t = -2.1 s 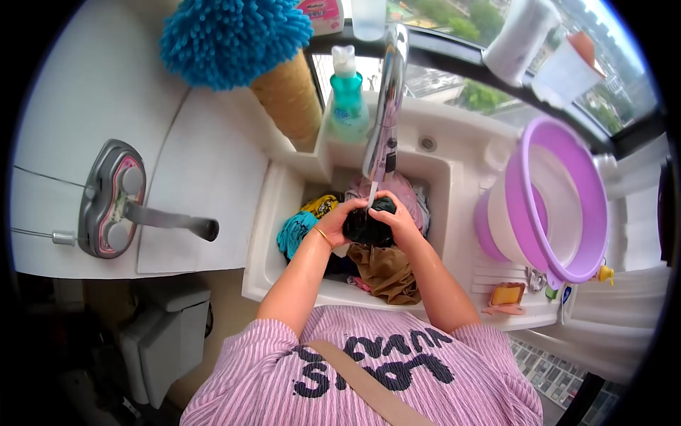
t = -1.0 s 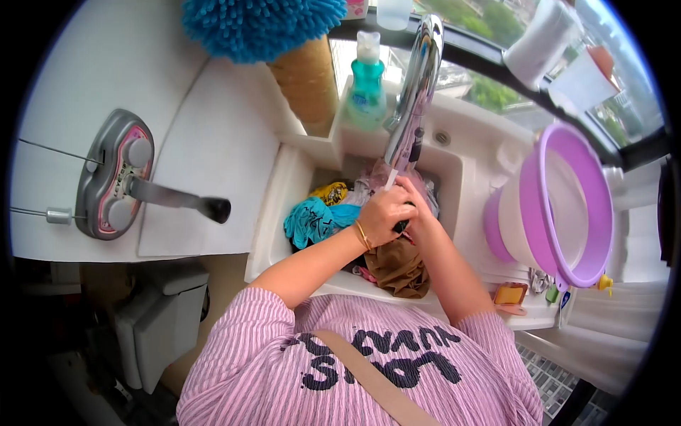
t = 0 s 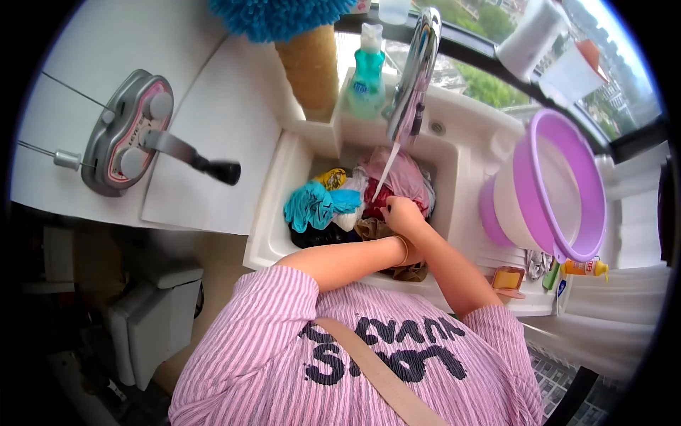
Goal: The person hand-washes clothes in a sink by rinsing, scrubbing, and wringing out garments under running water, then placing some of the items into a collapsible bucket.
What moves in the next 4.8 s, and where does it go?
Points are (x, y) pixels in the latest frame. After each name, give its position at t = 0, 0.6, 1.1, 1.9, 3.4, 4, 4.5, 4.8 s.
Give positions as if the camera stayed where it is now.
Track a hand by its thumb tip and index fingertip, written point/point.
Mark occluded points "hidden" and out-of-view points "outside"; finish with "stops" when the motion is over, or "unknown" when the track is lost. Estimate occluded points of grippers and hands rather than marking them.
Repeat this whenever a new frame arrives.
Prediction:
turquoise garment: (316, 206) (333, 202) (338, 148) (350, 159) stops
pale lavender striped underwear: (355, 185) (355, 185) (355, 185) (394, 195) (374, 199) (405, 124) (427, 92) (384, 194)
left hand: (429, 255)/(437, 247) (321, 214)/(322, 193) (336, 167)/(333, 147) (395, 207)/(390, 189) (336, 207)/(336, 197) (308, 125)/(309, 81) (325, 62)/(317, 20) (392, 224)/(399, 211)
right hand: (383, 209)/(388, 208) (596, 171)/(601, 184) (502, 198)/(507, 200) (404, 192)/(405, 186) (380, 222)/(391, 221) (458, 136)/(477, 151) (492, 90)/(500, 107) (403, 194)/(395, 202)

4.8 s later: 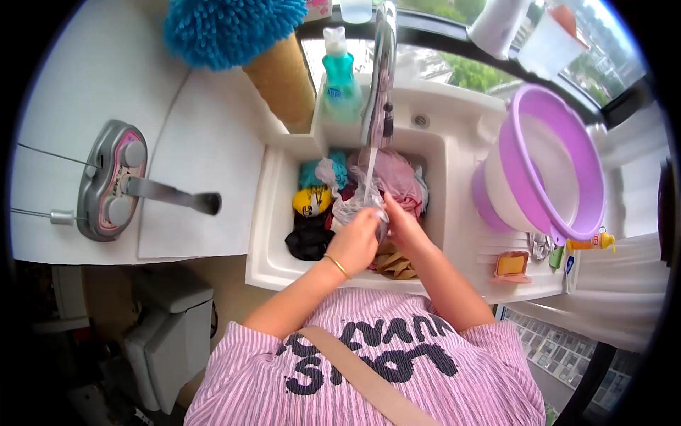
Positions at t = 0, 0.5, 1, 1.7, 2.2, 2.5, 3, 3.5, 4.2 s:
pale lavender striped underwear: (360, 204) (374, 190) (385, 189) (356, 188) (350, 202) (360, 194) (368, 193) (369, 213) (371, 212)
left hand: (373, 234)/(379, 219) (389, 226)/(378, 174) (358, 187)/(367, 173) (344, 172)/(368, 175) (345, 183)/(359, 182) (345, 175)/(358, 179) (350, 183)/(361, 182) (367, 193)/(381, 198) (383, 218)/(385, 212)
right hand: (382, 200)/(376, 209) (373, 185)/(376, 181) (401, 154)/(407, 140) (351, 198)/(363, 184) (335, 212)/(350, 204) (367, 178)/(384, 174) (396, 177)/(391, 173) (360, 183)/(346, 183) (358, 187)/(353, 187)

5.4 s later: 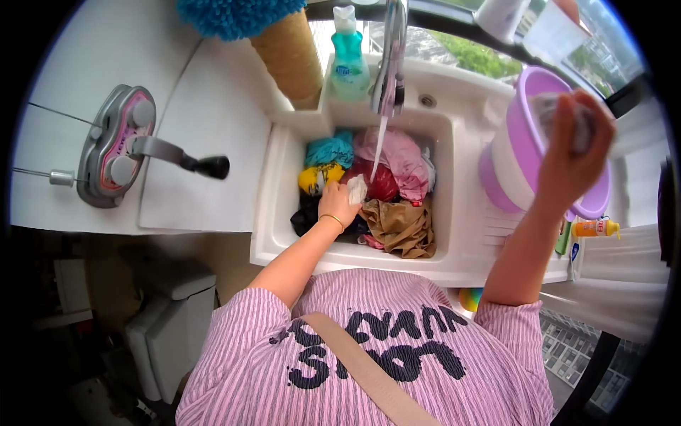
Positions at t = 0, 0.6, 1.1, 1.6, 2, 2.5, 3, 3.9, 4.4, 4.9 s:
cream white underwear: (356, 190) (364, 176) (372, 170) (357, 179) (357, 163) (363, 176) (351, 184) (364, 181) (352, 178) (352, 170)
left hand: (359, 202)/(349, 191) (347, 155)/(347, 156) (334, 156)/(327, 159) (360, 154)/(344, 133) (291, 142)/(291, 134) (302, 144)/(304, 143) (342, 164)/(360, 166) (337, 168)/(333, 166) (358, 169)/(353, 171) (347, 149)/(347, 148)
right hand: (560, 96)/(580, 95) (383, 176)/(382, 162) (411, 161)/(403, 163) (374, 184)/(378, 183) (415, 145)/(412, 150) (419, 156)/(415, 159) (326, 208)/(331, 200) (385, 202)/(379, 173) (350, 202)/(346, 180) (369, 192)/(367, 189)

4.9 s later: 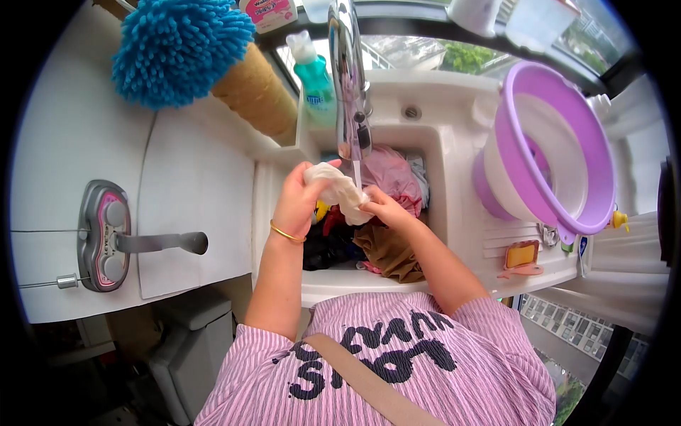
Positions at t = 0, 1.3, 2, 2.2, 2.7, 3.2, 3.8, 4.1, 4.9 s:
cream white underwear: (339, 190) (337, 204) (353, 200) (355, 202) (345, 199) (361, 206) (342, 207) (356, 211) (351, 199)
left hand: (328, 174)/(328, 173) (334, 194)/(349, 190) (356, 207)/(356, 197) (325, 197)/(317, 199) (336, 184)/(351, 186) (356, 185)/(367, 185) (334, 190)/(349, 180) (353, 181)/(365, 185) (340, 183)/(357, 188)
right hand: (360, 206)/(358, 202) (314, 227)/(328, 219) (358, 205)/(351, 196) (377, 194)/(375, 183) (339, 207)/(341, 198) (352, 188)/(365, 190) (305, 233)/(323, 225) (347, 183)/(361, 187) (348, 183)/(359, 180)

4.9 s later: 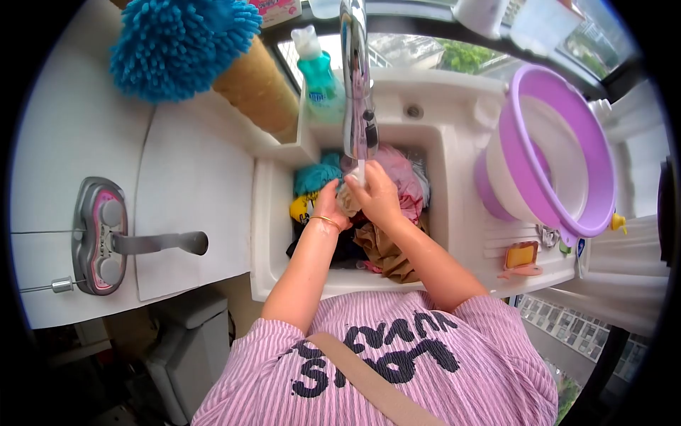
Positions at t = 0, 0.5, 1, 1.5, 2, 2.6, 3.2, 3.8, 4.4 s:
cream white underwear: (350, 195) (350, 195) (355, 185) (347, 200) (348, 192) (369, 196) (353, 181) (368, 200) (370, 186)
left hand: (339, 179)/(355, 183) (350, 170)/(361, 176) (347, 170)/(364, 172) (354, 177)/(363, 185) (337, 173)/(356, 178) (363, 171)/(370, 174) (338, 165)/(354, 163) (370, 190)/(380, 191) (381, 198)/(365, 185)
right hand: (348, 179)/(358, 176) (328, 217)/(344, 210) (351, 194)/(357, 181) (325, 218)/(338, 213) (344, 194)/(352, 183) (364, 165)/(351, 172) (353, 162)/(342, 172) (348, 181)/(334, 176) (372, 162)/(367, 163)

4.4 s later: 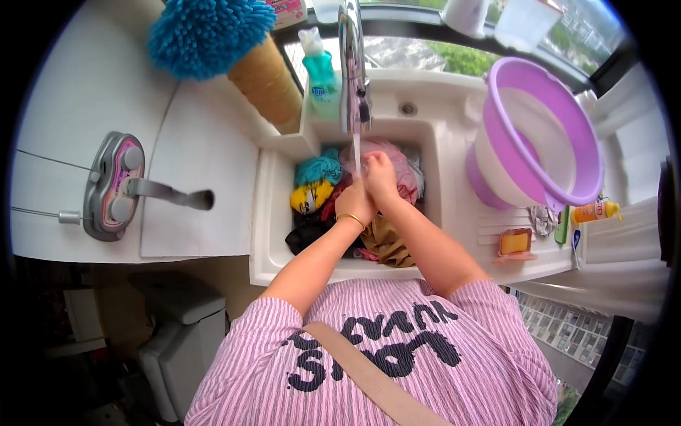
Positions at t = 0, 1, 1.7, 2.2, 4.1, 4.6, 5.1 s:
cream white underwear: (365, 176) hidden hidden (522, 129) stops
dark red garment: (335, 199) (366, 189) (361, 174) (358, 149) hidden (358, 194) (354, 206)
left hand: (375, 190)/(360, 179) (365, 200)/(362, 193) (344, 157)/(342, 155) (327, 129)/(328, 125) (315, 184)/(306, 170) (339, 210)/(339, 203) (317, 233)/(319, 226)
right hand: (367, 157)/(362, 157) (514, 91)/(519, 78) (386, 168)/(383, 156) (396, 144)/(406, 131) (355, 199)/(358, 191) (378, 211)/(380, 201) (394, 234)/(396, 221)

